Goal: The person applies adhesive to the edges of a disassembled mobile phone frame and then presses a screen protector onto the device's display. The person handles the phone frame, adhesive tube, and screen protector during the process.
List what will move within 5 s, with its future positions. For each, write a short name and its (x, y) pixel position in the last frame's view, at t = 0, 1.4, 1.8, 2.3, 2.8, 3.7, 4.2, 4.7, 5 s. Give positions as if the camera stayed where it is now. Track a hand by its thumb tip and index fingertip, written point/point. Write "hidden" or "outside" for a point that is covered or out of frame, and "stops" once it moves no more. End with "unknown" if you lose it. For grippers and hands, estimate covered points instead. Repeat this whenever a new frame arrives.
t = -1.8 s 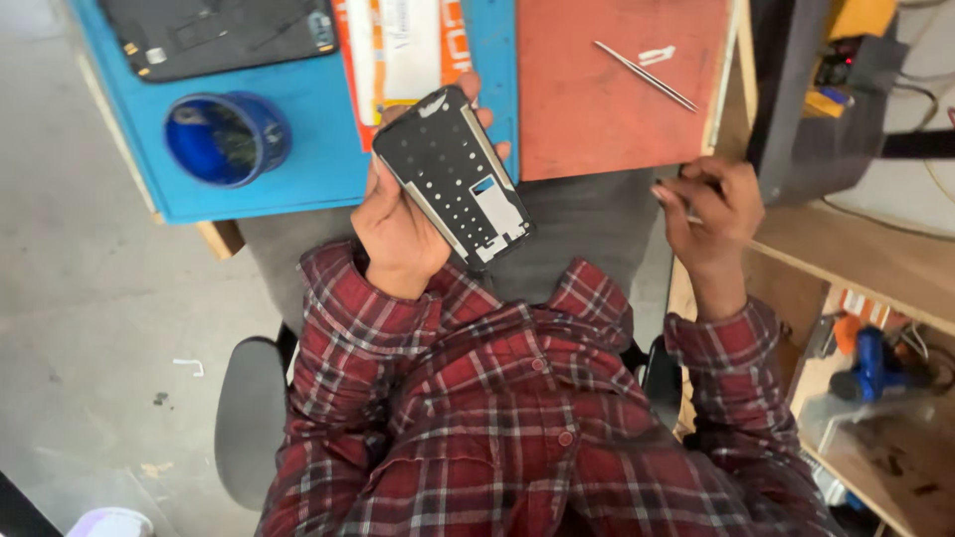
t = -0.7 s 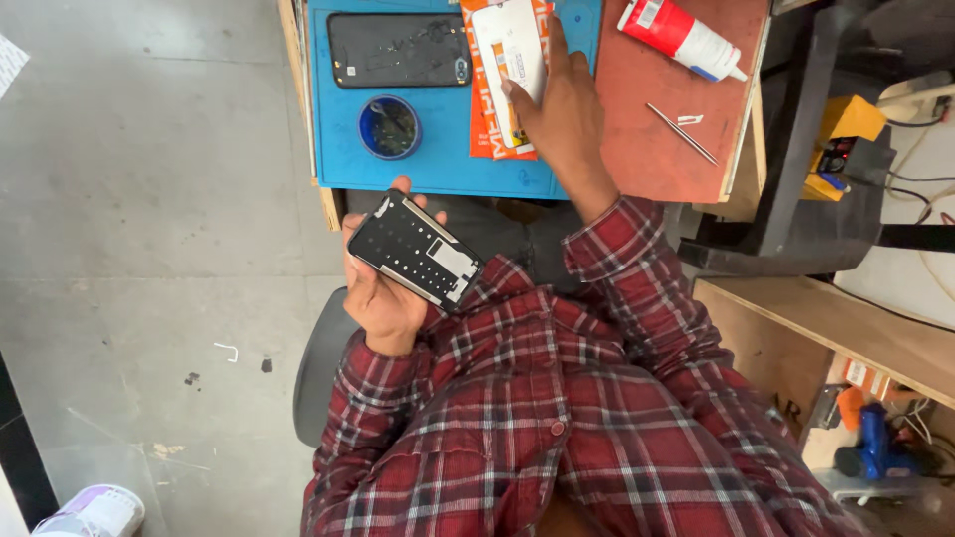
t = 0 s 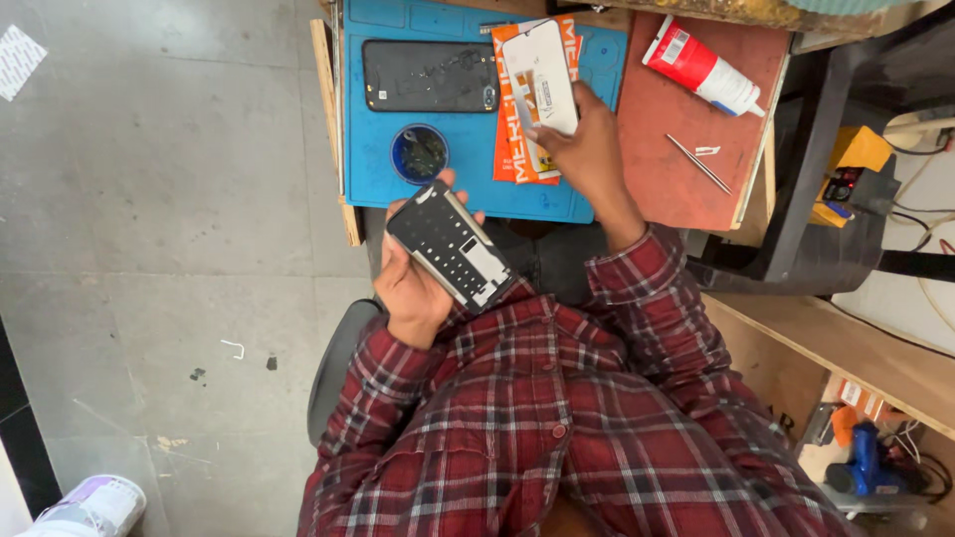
black phone frame: (451, 248) (561, 196) (565, 202) (564, 205) (564, 208) (563, 214) (562, 218) stops
phone screen panel with printed film: (540, 82) (606, 207) (601, 208) (599, 213) (594, 204) (590, 213) (588, 220) (580, 223) (578, 222)
left hand: (392, 238)/(417, 202) (552, 243)/(501, 145) (558, 249)/(504, 150) (562, 251)/(510, 152) (566, 245)/(514, 150) (564, 252)/(513, 154) (562, 261)/(513, 165) (552, 260)/(508, 167) (551, 262)/(509, 172)
right hand: (533, 133)/(558, 88) (597, 273)/(654, 169) (596, 277)/(663, 168) (594, 280)/(665, 174) (592, 276)/(654, 166) (567, 282)/(594, 202) (566, 289)/(578, 220) (559, 294)/(573, 224) (557, 298)/(569, 225)

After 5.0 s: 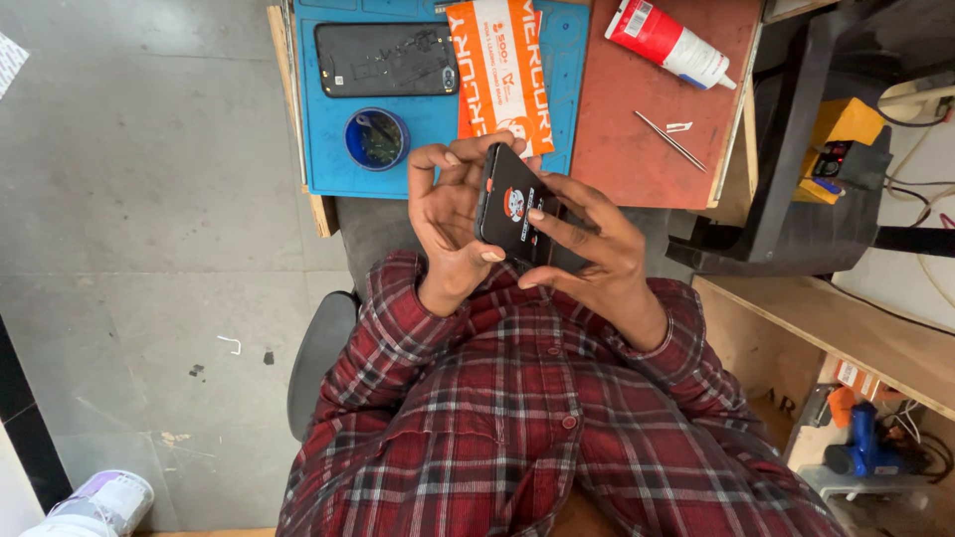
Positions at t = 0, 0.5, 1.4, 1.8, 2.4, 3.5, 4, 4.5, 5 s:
black phone frame: (510, 209) (510, 211) (523, 230) (523, 246) (530, 235) (537, 237) (546, 241) (541, 244) (512, 175)
phone screen panel with printed film: (518, 209) (516, 211) (523, 230) (523, 251) (530, 242) (536, 249) (544, 253) (540, 259) (512, 175)
left hand: (503, 251)/(459, 160) (499, 252)/(458, 162) (486, 261)/(466, 163) (477, 280)/(492, 177) (520, 240)/(511, 219) (502, 236)/(484, 219) (496, 242)/(478, 225) (507, 247)/(494, 234) (501, 150)/(493, 148)
right hand: (520, 287)/(528, 212) (515, 290)/(525, 218) (535, 273)/(542, 209) (544, 252)/(545, 233) (558, 239)/(567, 227) (562, 260)/(577, 227) (582, 253)/(598, 234) (578, 254)/(595, 234) (557, 177)/(560, 168)

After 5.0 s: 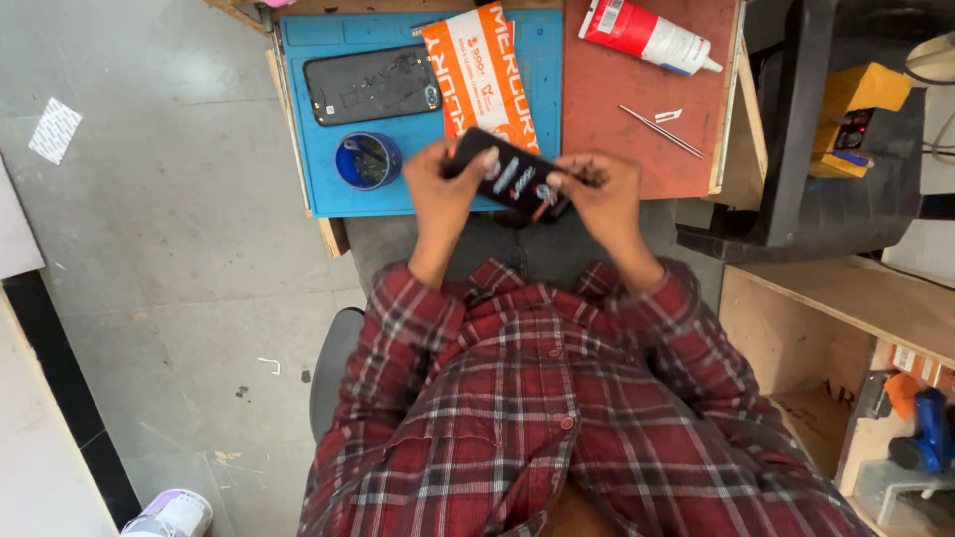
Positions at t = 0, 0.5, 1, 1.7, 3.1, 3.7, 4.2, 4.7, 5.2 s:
black phone frame: (507, 176) (519, 136) (519, 146) (507, 128) stops
phone screen panel with printed film: (507, 176) (519, 136) (519, 146) (507, 128) stops
left hand: (492, 153)/(484, 152) (507, 100)/(497, 98) (507, 107)/(497, 102) (506, 104)/(495, 104) (500, 106)/(491, 102) stops
right hand: (554, 175)/(556, 165) (553, 150)/(554, 141) (550, 159)/(554, 148) (510, 111)/(501, 58) (574, 187)/(563, 147) (547, 172)/(540, 116) (525, 155)/(519, 94) (511, 147)/(508, 82) (524, 159)/(519, 95)

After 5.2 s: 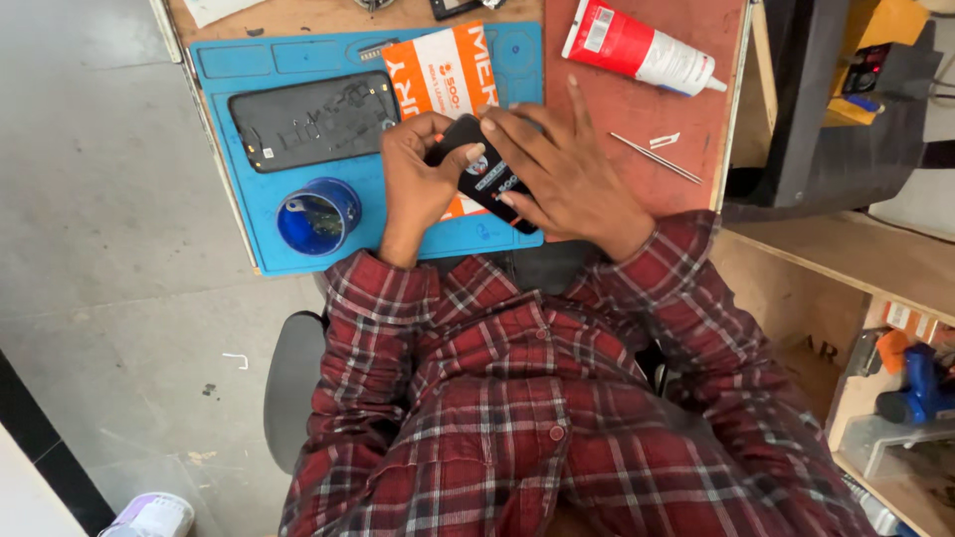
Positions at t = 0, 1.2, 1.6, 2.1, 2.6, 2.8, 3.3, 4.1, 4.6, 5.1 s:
black phone frame: (494, 175) (500, 181) (498, 181) (496, 182) (501, 183) (493, 185) (500, 178) (560, 212) (585, 213) (578, 224)
phone screen panel with printed film: (494, 175) (500, 181) (498, 181) (496, 182) (501, 183) (493, 185) (499, 179) (560, 219) (584, 217) (577, 228)
left hand: (485, 148)/(472, 146) (486, 150)/(475, 146) (489, 150)/(476, 146) (487, 154)/(474, 148) (486, 157)/(472, 153) (484, 156)/(470, 152) (475, 151)/(459, 148) (550, 234)/(540, 195) (576, 221)/(574, 208) (578, 234)/(561, 227)
right hand: (512, 204)/(504, 134) (564, 253)/(557, 190) (520, 225)/(518, 147) (497, 206)/(493, 129) (547, 241)/(542, 180) (515, 225)/(514, 151) (616, 208)/(629, 196) (583, 214)/(585, 198) (575, 221)/(594, 192) (646, 203)/(640, 178)

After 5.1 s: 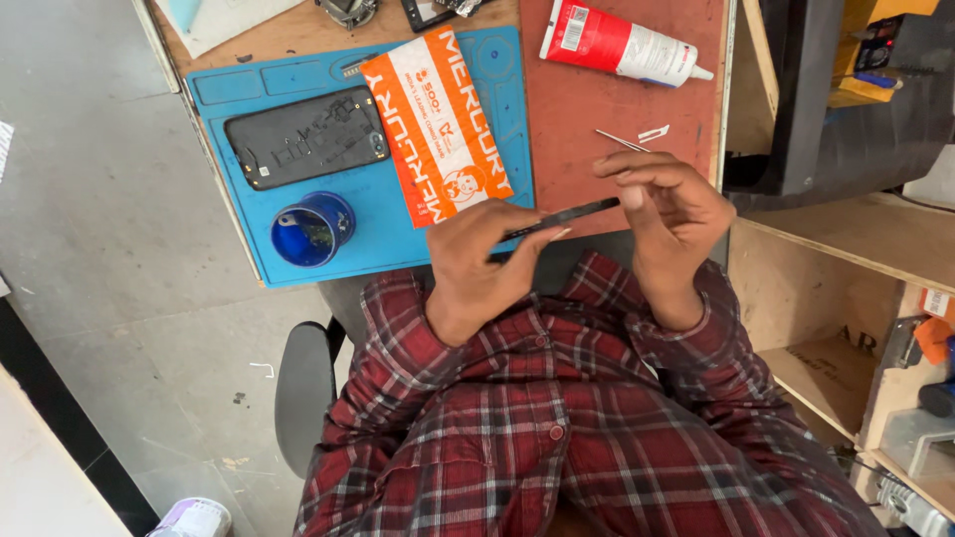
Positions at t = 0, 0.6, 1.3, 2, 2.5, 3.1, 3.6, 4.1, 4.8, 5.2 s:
black phone frame: (555, 218) (545, 224) (541, 226) (478, 210) (475, 203) stops
phone screen panel with printed film: (555, 222) (545, 232) (541, 241) (478, 210) (475, 203) stops
left hand: (557, 228)/(539, 223) (554, 235)/(544, 210) (553, 227)/(539, 216) (493, 173)/(486, 168) (493, 169)/(483, 158) (497, 165)/(487, 152) (501, 162)/(487, 151) (499, 163)/(490, 146) (504, 165)/(494, 146) (510, 163)/(496, 143)
right hand: (620, 192)/(615, 168) (559, 231)/(566, 208) (559, 231)/(562, 215) (513, 202)/(507, 152) (528, 218)/(515, 168) (523, 206)/(508, 156) (519, 210)/(510, 151) (506, 203)/(505, 137) (523, 236)/(525, 170) (513, 223)/(518, 152)

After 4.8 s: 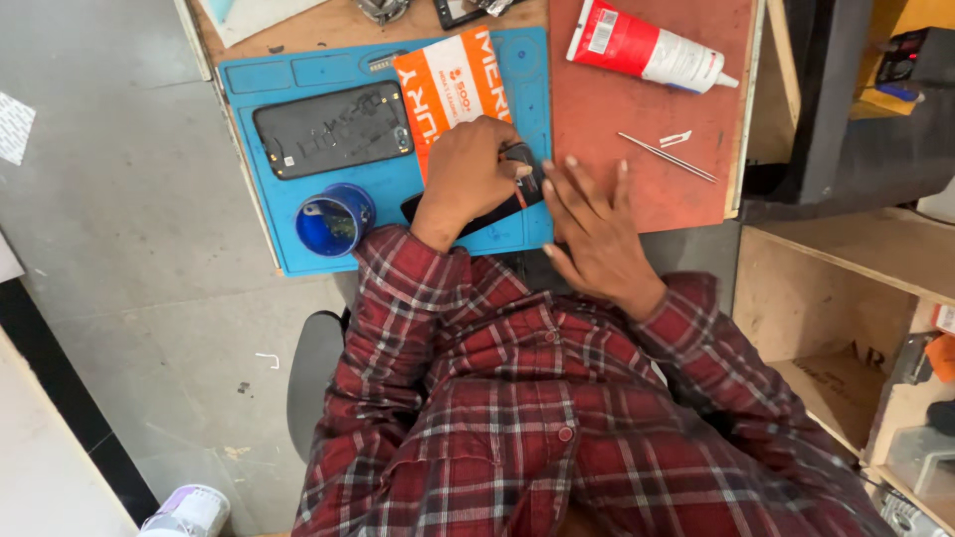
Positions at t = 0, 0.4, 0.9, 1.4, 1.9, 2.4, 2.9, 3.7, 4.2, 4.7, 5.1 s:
black phone frame: (489, 197) (490, 203) (494, 194) (493, 194) (495, 199) (519, 175) (517, 186) (502, 179) stops
phone screen panel with printed film: (489, 197) (490, 203) (494, 194) (493, 194) (495, 199) (519, 175) (517, 186) (502, 179) (497, 179) stops
left hand: (525, 169)/(516, 151) (531, 168)/(517, 148) (536, 167)/(519, 145) (536, 165)/(519, 139) (536, 169)/(520, 146) (526, 131)/(510, 124) (515, 161)/(507, 140) (491, 155)/(476, 138) (494, 159)/(492, 146) (484, 141)/(484, 139) (483, 145)/(478, 140)
right hand: (541, 241)/(545, 175) (531, 227)/(540, 157) (536, 239)/(551, 166) (535, 256)/(554, 183) (540, 260)/(555, 193) (561, 179)/(573, 143) (538, 173)/(546, 161) (525, 159)/(533, 142) (524, 165)/(506, 128) (526, 199)/(514, 149) (498, 178)/(480, 118)

